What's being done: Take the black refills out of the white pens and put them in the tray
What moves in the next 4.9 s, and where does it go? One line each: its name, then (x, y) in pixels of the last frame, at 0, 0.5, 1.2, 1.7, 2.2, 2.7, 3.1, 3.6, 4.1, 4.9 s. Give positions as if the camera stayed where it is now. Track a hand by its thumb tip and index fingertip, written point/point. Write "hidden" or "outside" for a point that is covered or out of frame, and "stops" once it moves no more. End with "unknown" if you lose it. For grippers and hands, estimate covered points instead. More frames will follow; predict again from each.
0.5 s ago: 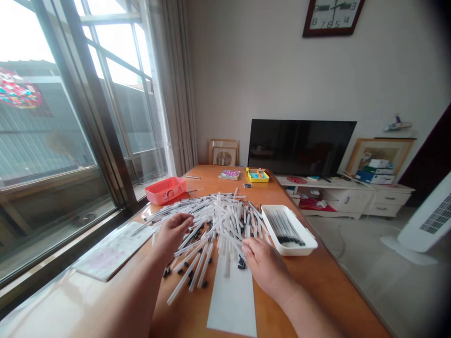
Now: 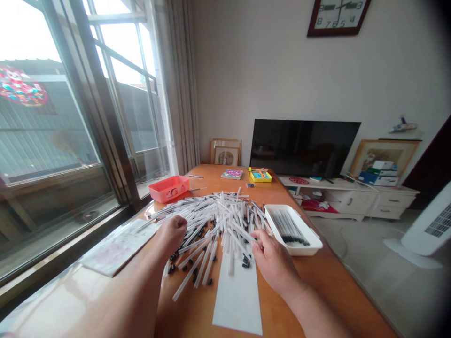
translucent white pen barrel: (243, 233) (246, 231) (248, 235) (252, 228) (252, 230) (244, 235) (232, 246) (235, 244) (237, 241) (233, 242)
black pen refill: hidden hidden hidden (219, 226) (223, 228) (226, 233) (229, 244) (235, 244) hidden hidden
left hand: (186, 226)/(188, 226) (191, 233)/(193, 232) (194, 236)/(194, 240) (208, 229)/(209, 232) (209, 229)/(211, 232) (212, 231)/(214, 235) (220, 232)/(223, 232) (204, 214)/(217, 207) (200, 246)/(203, 248) (216, 231)/(214, 231)
right hand: (257, 244)/(252, 238) (260, 237)/(259, 237) (259, 237)/(258, 239) (269, 229)/(267, 230) (269, 229)/(268, 231) (262, 235)/(261, 236) (243, 253)/(242, 250) (242, 255)/(240, 257) (244, 253)/(241, 252) (243, 255)/(240, 255)

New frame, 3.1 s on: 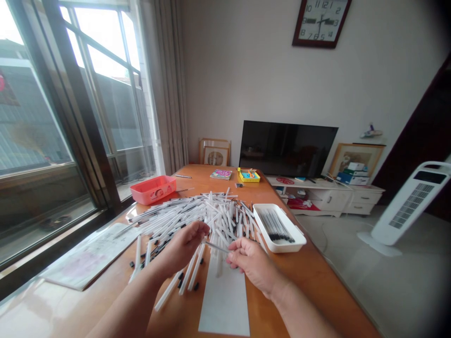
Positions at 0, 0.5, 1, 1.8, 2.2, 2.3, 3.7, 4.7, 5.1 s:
left hand: (207, 233)/(210, 233) (190, 215)/(204, 208) (186, 250)/(189, 251) (202, 232)/(201, 233) (202, 232)/(203, 229) (202, 232)/(204, 229) (202, 231)/(204, 226) (206, 229)/(208, 230) (203, 226)/(205, 236)
right hand: (230, 254)/(230, 251) (229, 256)/(227, 258) (232, 254)/(229, 253) (230, 256)/(227, 257) (230, 257)/(227, 259) (230, 257)/(227, 259) (231, 245)/(228, 258) (233, 240)/(229, 258) (233, 240)/(228, 259)

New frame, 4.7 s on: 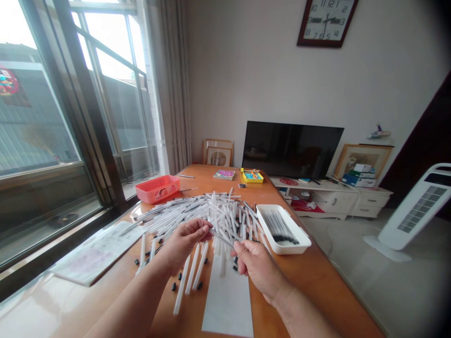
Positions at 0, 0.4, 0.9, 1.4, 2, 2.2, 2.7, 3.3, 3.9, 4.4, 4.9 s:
translucent white pen barrel: (225, 240) (225, 240) (224, 239) (225, 238) (224, 238) (225, 238) (224, 239) (226, 241) (246, 234) (253, 231) (252, 232)
left hand: (210, 228)/(212, 229) (207, 225)/(209, 235) (207, 225)/(209, 234) (208, 226)/(212, 233) (206, 224)/(211, 222) (207, 225)/(212, 224) (208, 226)/(213, 225) (212, 229)/(217, 232) (213, 226)/(216, 225) (194, 218)/(193, 217) (171, 229)/(173, 226)
right hand: (238, 240)/(233, 258) (237, 240)/(233, 259) (238, 241)/(232, 258) (237, 241)/(232, 253) (239, 238)/(232, 257) (233, 245)/(234, 251) (236, 245)/(233, 265) (233, 249)/(230, 263) (251, 231)/(246, 234) (253, 231)/(251, 238) (252, 232)/(250, 239)

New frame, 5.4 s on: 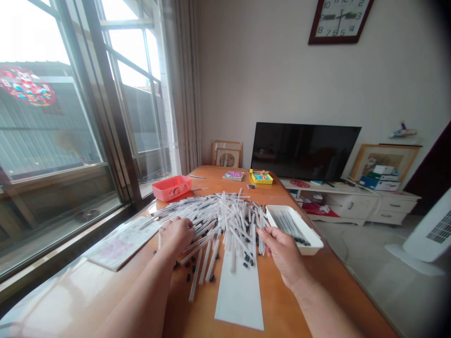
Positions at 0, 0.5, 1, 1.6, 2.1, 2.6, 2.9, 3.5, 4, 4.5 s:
small clear pen tip: hidden hidden hidden hidden hidden hidden (230, 230) (237, 233) (239, 238) (240, 239)
left hand: (192, 228)/(192, 229) (195, 227)/(196, 230) (204, 221)/(206, 219) (200, 227)/(202, 228) (205, 229)/(205, 229) (213, 222)/(215, 216) (225, 225)/(223, 226) (235, 232)/(233, 234) (239, 239)/(241, 243) (242, 239)/(242, 245)
right hand: (261, 230)/(259, 236) (259, 230)/(257, 236) (260, 230)/(258, 238) (260, 230)/(259, 239) (258, 231)/(258, 240) (260, 230)/(260, 236) (260, 230)/(261, 231) (263, 226)/(261, 227) (260, 229)/(257, 231) (260, 229)/(257, 231)

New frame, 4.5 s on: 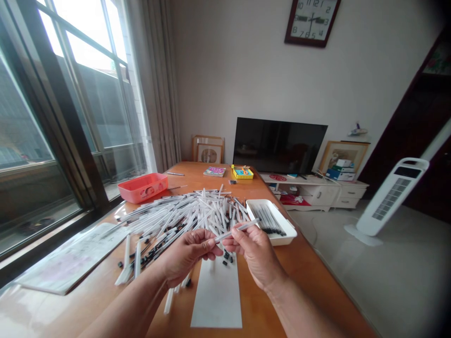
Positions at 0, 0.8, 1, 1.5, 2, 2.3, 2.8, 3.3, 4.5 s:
translucent white pen barrel: (237, 230) (227, 227) (228, 228) (276, 210) (270, 217) hidden hidden hidden hidden
small clear pen tip: (216, 240) (209, 235) (210, 233) hidden hidden hidden hidden hidden hidden
translucent white pen barrel: hidden hidden hidden (257, 244) (257, 244) (257, 244) (257, 244) (252, 227) (223, 236)
left hand: (217, 240)/(218, 246) (211, 234)/(210, 240) (209, 232)/(211, 234) (193, 220)/(194, 219) (188, 218)/(189, 219) (186, 217)/(187, 218) (170, 213)/(170, 214) (169, 238)/(171, 238) (211, 246)/(209, 248)
right hand: (236, 227)/(233, 230) (250, 218)/(245, 219) (253, 216)/(250, 218) (283, 213)/(283, 212) (277, 222)/(275, 219) (278, 224)/(275, 219) (270, 218)/(269, 214) (246, 227)/(245, 230) (227, 233)/(222, 234)

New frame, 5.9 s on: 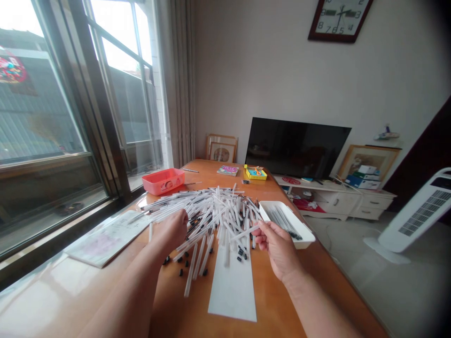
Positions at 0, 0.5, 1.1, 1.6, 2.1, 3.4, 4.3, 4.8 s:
translucent white pen barrel: (246, 232) (248, 221) (245, 223) (244, 225) (242, 226) (233, 233) (231, 229) (229, 231)
black pen refill: hidden (219, 221) (218, 224) (220, 226) (223, 227) (232, 232) stops
left hand: (184, 223)/(187, 224) (206, 224)/(206, 227) (207, 225)/(208, 229) (208, 227)/(209, 231) (209, 228)/(210, 231) (208, 243)/(214, 242) (215, 233)/(215, 233) (213, 219)/(213, 215)
right hand: (260, 221)/(257, 227) (267, 219)/(264, 221) (263, 220)/(259, 222) (263, 221)/(260, 223) (261, 223)/(258, 223) (241, 243)/(240, 244) (241, 242)/(240, 244) (239, 245)/(238, 246)

